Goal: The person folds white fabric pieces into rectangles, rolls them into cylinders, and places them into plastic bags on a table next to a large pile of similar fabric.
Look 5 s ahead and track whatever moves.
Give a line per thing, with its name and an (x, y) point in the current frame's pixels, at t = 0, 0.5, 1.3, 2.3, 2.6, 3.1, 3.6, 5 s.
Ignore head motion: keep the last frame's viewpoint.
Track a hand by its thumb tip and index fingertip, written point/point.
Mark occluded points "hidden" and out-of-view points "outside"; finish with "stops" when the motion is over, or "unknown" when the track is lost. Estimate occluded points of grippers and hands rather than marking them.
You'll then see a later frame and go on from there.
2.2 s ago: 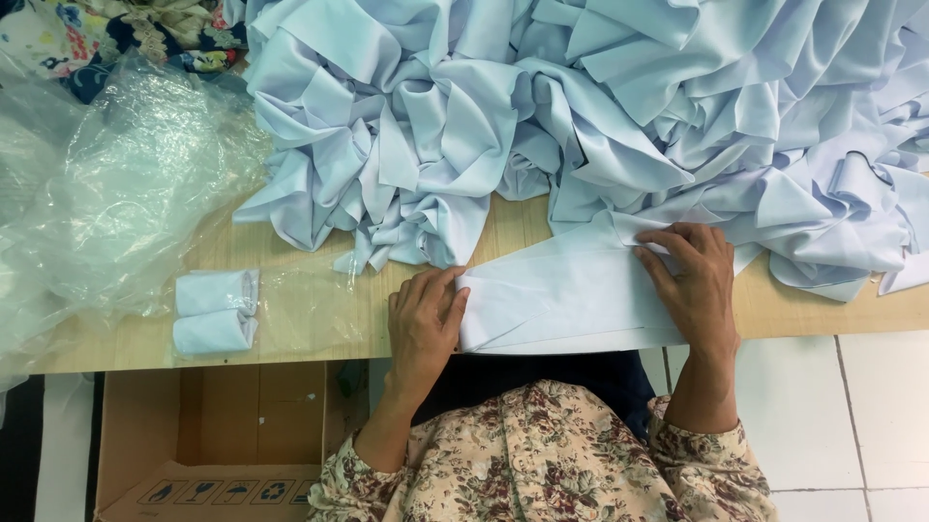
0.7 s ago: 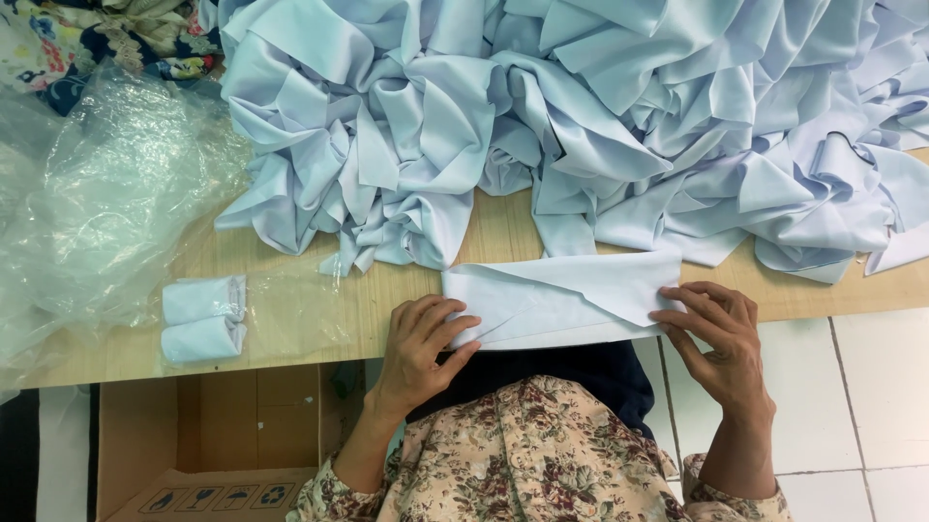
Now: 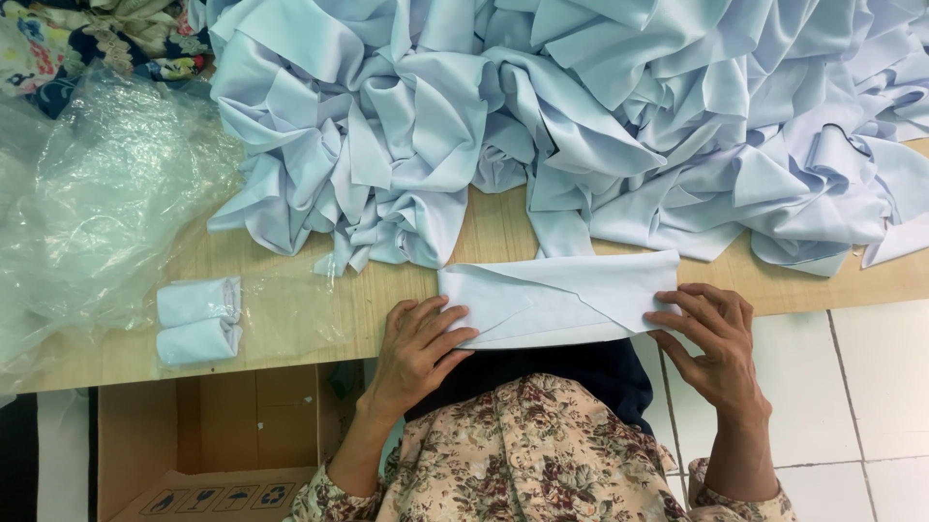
white fabric piece: (559, 300) (560, 300) (563, 290) (570, 288) (572, 289) (565, 288) (530, 287) (526, 288)
left hand: (471, 348)/(472, 330) (467, 338)/(471, 327) (466, 293)/(464, 283) (604, 294)/(607, 274) (608, 295)/(611, 271) (602, 298)/(624, 276) (585, 279)/(605, 254) (576, 277)/(585, 255)
right hand: (651, 331)/(649, 319) (664, 327)/(657, 327) (667, 288)/(664, 290) (673, 277)/(670, 270) (663, 277)/(689, 262) (652, 281)/(664, 267) (603, 298)/(620, 248) (585, 313)/(586, 267)

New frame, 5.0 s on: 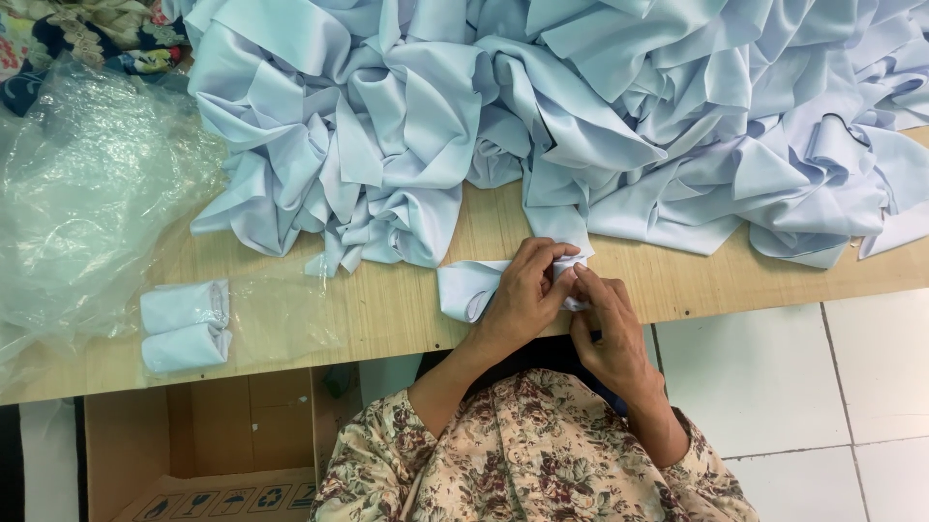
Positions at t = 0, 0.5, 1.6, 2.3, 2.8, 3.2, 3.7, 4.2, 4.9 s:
white fabric piece: (520, 286) (517, 286) (567, 293) (572, 300) (569, 299) (572, 298) (565, 301) (560, 299) (540, 300)
left hand: (570, 273)/(579, 251) (564, 265)/(572, 242) (531, 311)/(529, 277) (517, 306)/(526, 284) (512, 306)/(544, 295) (518, 312)/(559, 288) (518, 317)/(556, 295) (515, 311)/(549, 277) (516, 312)/(536, 270)
right hand: (580, 309)/(580, 264) (565, 297)/(591, 256) (606, 304)/(630, 251) (617, 301)/(639, 249) (612, 302)/(612, 253) (612, 304)/(602, 254) (583, 306)/(589, 258) (569, 294)/(585, 247) (552, 306)/(562, 261)

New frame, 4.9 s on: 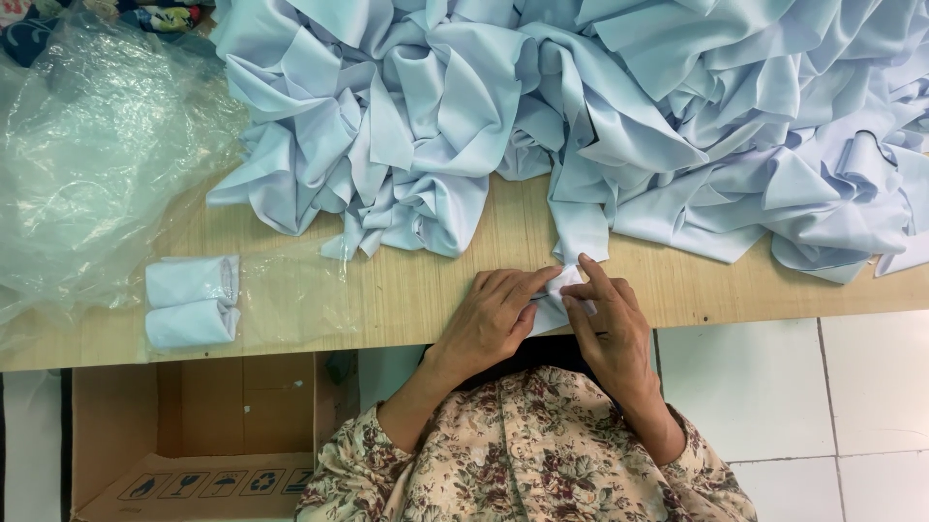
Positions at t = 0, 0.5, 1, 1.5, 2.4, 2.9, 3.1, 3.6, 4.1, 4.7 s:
white fabric piece: (559, 294) (552, 296) (538, 298) (541, 302) (485, 288) (443, 288) (434, 293) (429, 334) (396, 283) (364, 282)
clear plastic bag with fabric rolls: (248, 299) (248, 299) (248, 299) (248, 299) (233, 318) (283, 322) (281, 329) (281, 339) (304, 315) (318, 306)
left hand: (532, 306)/(558, 264) (539, 310)/(548, 264) (538, 317)/(537, 262) (530, 310)/(537, 265) (339, 304)/(297, 289) (388, 321)/(378, 313) (379, 328)/(370, 322) (378, 334)/(371, 333) (396, 339)/(388, 336) (392, 324)/(360, 279)
right hand: (570, 302)/(586, 257) (559, 292)/(565, 253) (547, 311)/(545, 282) (543, 319)/(568, 267) (493, 306)/(474, 290) (454, 309)/(450, 288) (441, 313)/(440, 299) (427, 352)/(416, 343) (412, 310)/(421, 297) (406, 318)/(406, 309)

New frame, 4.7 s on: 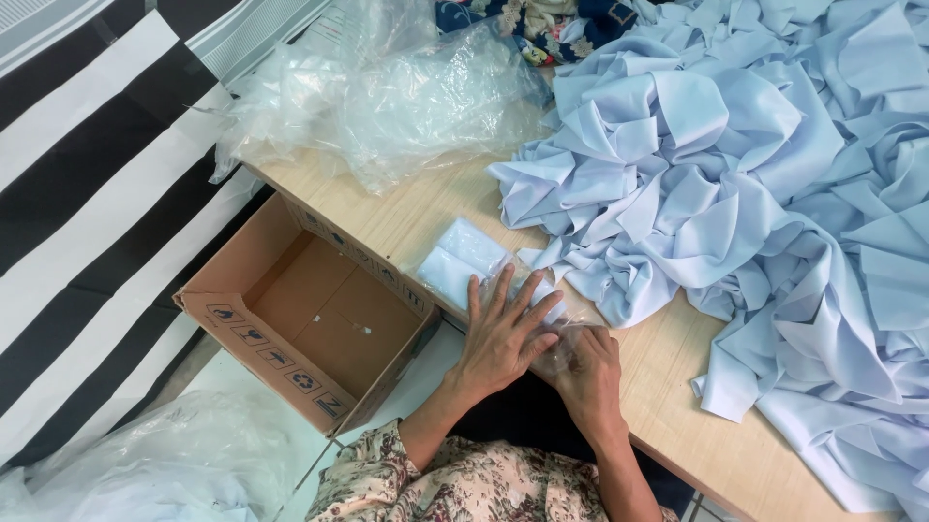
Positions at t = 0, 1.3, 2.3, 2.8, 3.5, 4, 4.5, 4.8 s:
white fabric piece: (540, 297) (477, 225) stops
clear plastic bag with fabric rolls: (501, 289) (462, 241) stops
white fabric piece with blue stripe: hidden (632, 312) (690, 382) (735, 408) (703, 406) (712, 393) stops
left hand: (555, 340)/(559, 292) (545, 288)/(544, 254) (600, 348)/(592, 313) (653, 373)/(635, 344) (658, 383)/(663, 372) (709, 333)/(722, 325) (709, 406)/(719, 381) (691, 393)/(706, 383)
right hand: (551, 345)/(555, 339) (625, 359)/(615, 344) (725, 422)/(749, 410) (815, 461)/(823, 443) (757, 394)/(777, 373) (738, 465)/(750, 444) (759, 398)/(759, 375) (753, 407)/(757, 373)

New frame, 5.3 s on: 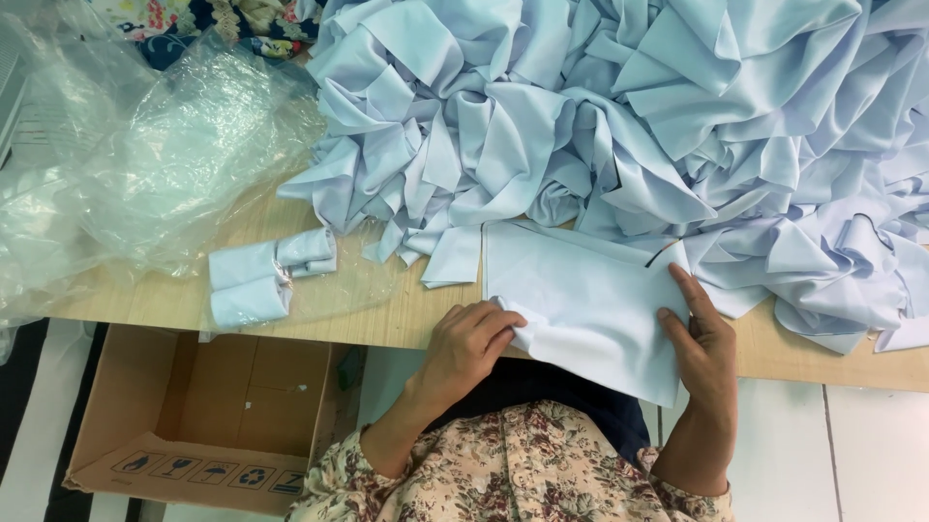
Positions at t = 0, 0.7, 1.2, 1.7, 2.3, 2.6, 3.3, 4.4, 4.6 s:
white fabric piece with blue stripe: (584, 307) (577, 301) (578, 304) (576, 311) (569, 311) (566, 310) (570, 311) (568, 335) (567, 336)
left hand: (516, 329)/(522, 321) (477, 365)/(498, 326) (494, 357)/(504, 350) (496, 368)/(497, 357) (483, 355)/(478, 351) (481, 335)/(479, 327) (487, 263)/(487, 242) (471, 330)/(480, 329) (471, 339)/(481, 340)
right hand: (670, 313)/(678, 270) (690, 344)/(673, 340) (661, 377)/(645, 372) (675, 382)/(646, 371) (673, 377)/(666, 369) (665, 338)/(666, 330) (655, 283)/(663, 264) (666, 354)/(661, 346) (667, 352)/(659, 344)

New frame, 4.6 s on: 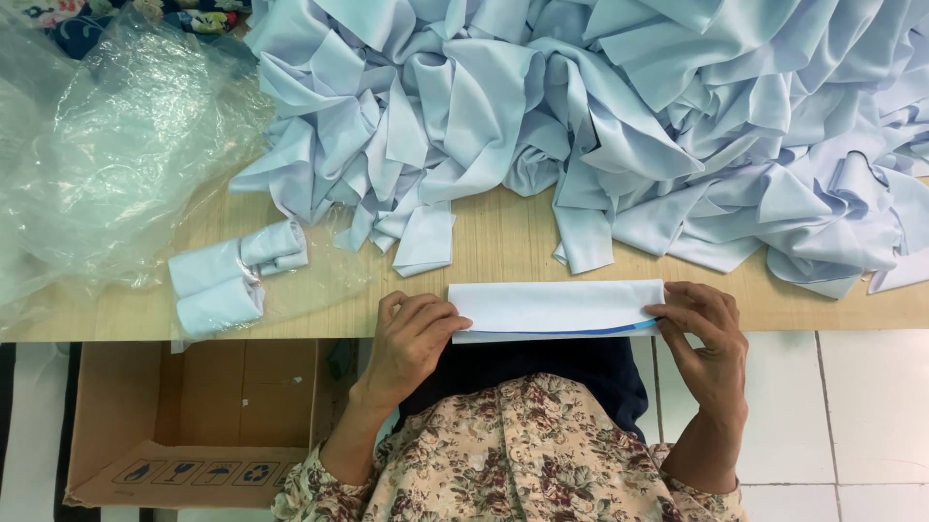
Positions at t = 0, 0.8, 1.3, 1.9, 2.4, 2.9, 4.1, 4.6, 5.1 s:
white fabric piece with blue stripe: (556, 310) (550, 311) (552, 310) (541, 311) (531, 310) (530, 313) (564, 311) (554, 313) (555, 314)
left hand: (456, 322)/(466, 323) (598, 318)/(615, 306) (612, 324)/(621, 298) (608, 327)/(615, 301) (587, 308)/(602, 289) (581, 303)/(599, 283) (564, 291)/(582, 266) (537, 275)/(553, 242) (551, 285)/(552, 254)
right hand: (660, 317)/(651, 310) (649, 311)/(647, 307) (647, 305)/(661, 290) (620, 317)/(633, 272) (614, 320)/(630, 269) (589, 322)/(613, 293) (576, 325)/(600, 301) (584, 283)/(573, 269) (586, 303)/(581, 282)

